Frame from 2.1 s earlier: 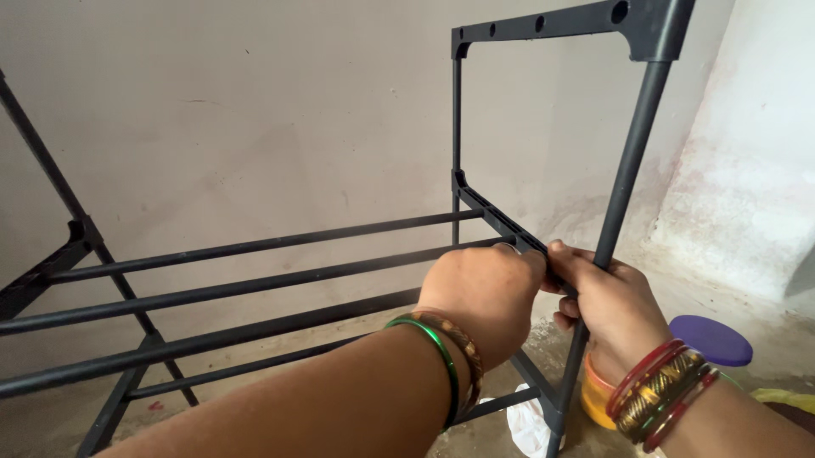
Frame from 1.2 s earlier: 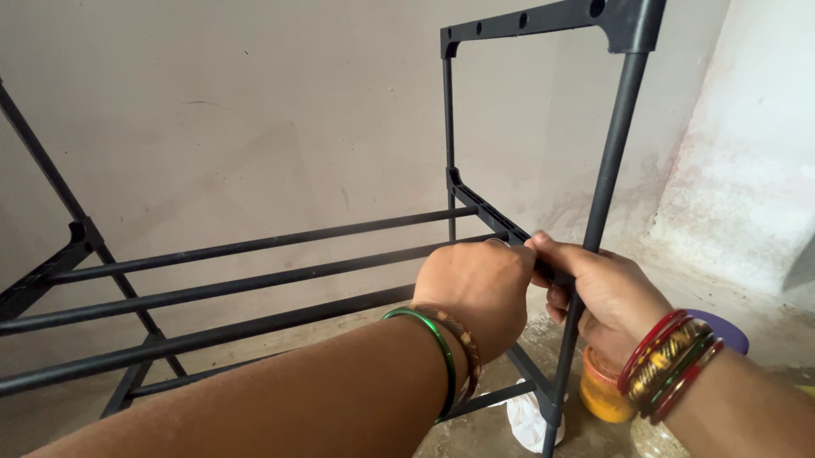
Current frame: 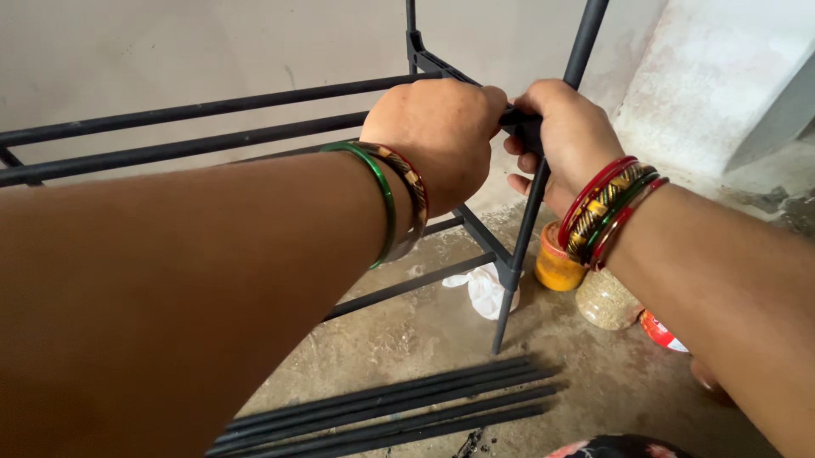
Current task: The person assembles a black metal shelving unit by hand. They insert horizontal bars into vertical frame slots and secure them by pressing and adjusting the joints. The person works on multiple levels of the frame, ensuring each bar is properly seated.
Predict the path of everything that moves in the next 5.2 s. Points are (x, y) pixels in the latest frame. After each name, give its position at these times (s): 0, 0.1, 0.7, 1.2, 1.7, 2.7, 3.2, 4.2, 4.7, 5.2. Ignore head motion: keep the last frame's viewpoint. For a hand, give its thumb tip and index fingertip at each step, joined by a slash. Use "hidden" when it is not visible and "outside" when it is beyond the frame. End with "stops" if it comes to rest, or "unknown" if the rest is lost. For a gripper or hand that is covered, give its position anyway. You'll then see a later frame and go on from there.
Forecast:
black metal shelf rod: (287, 154) (299, 147) (225, 176) (230, 176) (230, 177) (221, 200) (233, 183) (245, 159) (227, 188) (230, 182)
black shelving rack frame: (306, 127) (306, 125) (283, 135) (280, 135) (279, 135) (283, 129) (287, 125) stops
left hand: (467, 137)/(482, 123) (469, 138)/(483, 123) (459, 139)/(482, 123) (447, 141)/(468, 131) (443, 142)/(464, 131) (463, 162)/(477, 155) (458, 136)/(473, 131) (464, 120)/(478, 124) (458, 145)/(478, 139) (456, 141)/(472, 131)
right hand: (527, 94)/(514, 116) (526, 95)/(513, 114) (514, 96)/(502, 109) (501, 101)/(510, 112) (500, 98)/(512, 108) (502, 108)/(503, 112) (513, 104)/(502, 109) (521, 95)/(513, 105) (501, 101)/(500, 115) (515, 113)/(502, 116)

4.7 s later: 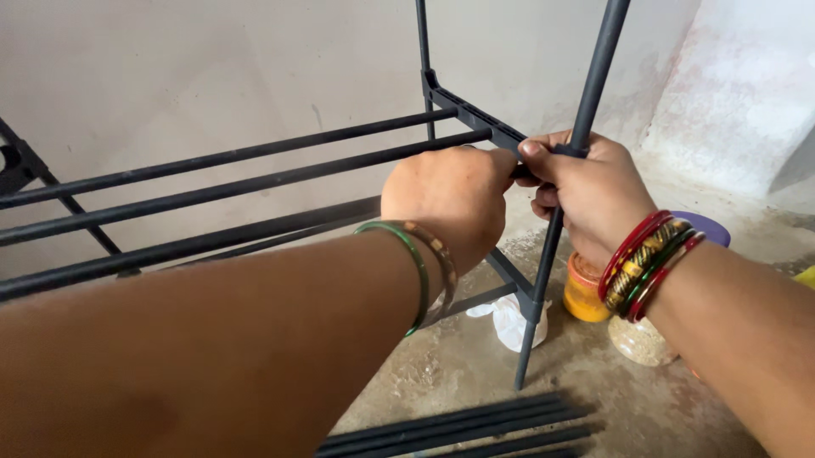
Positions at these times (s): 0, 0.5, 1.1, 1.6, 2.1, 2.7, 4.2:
black metal shelf rod: (261, 230) (264, 224) (267, 219) (274, 226) (284, 220) (285, 212) (155, 245)
left hand: (481, 186)/(501, 179) (479, 183)/(495, 172) (476, 182)/(503, 164) (483, 188)/(502, 175) (481, 181)/(497, 167) (492, 180)/(506, 162) (460, 209)/(469, 121)
right hand: (524, 142)/(524, 154) (539, 153)/(526, 156) (539, 170)/(539, 147) (534, 158)/(527, 145) (533, 172)/(525, 150) (535, 158)/(517, 147) (539, 156)/(542, 130)

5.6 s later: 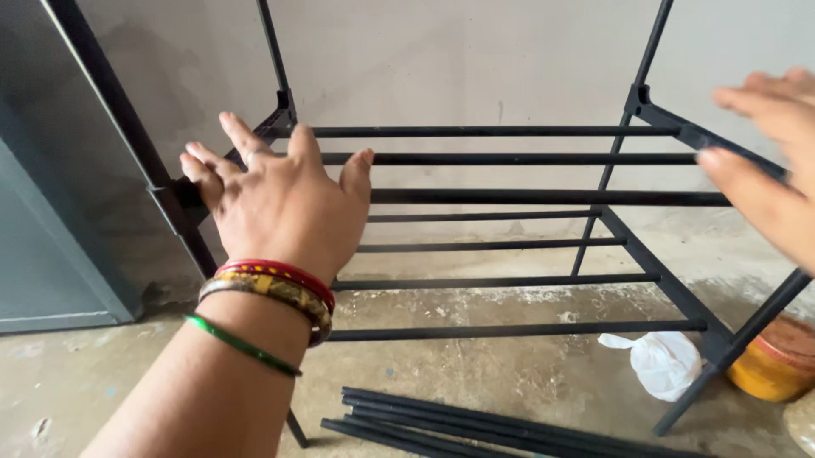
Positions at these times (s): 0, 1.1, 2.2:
left hand: (361, 155)/(301, 142) (388, 148)/(302, 107) (418, 158)/(394, 137)
right hand: (710, 164)/(738, 110) (710, 160)/(754, 160) (622, 200)/(659, 137)

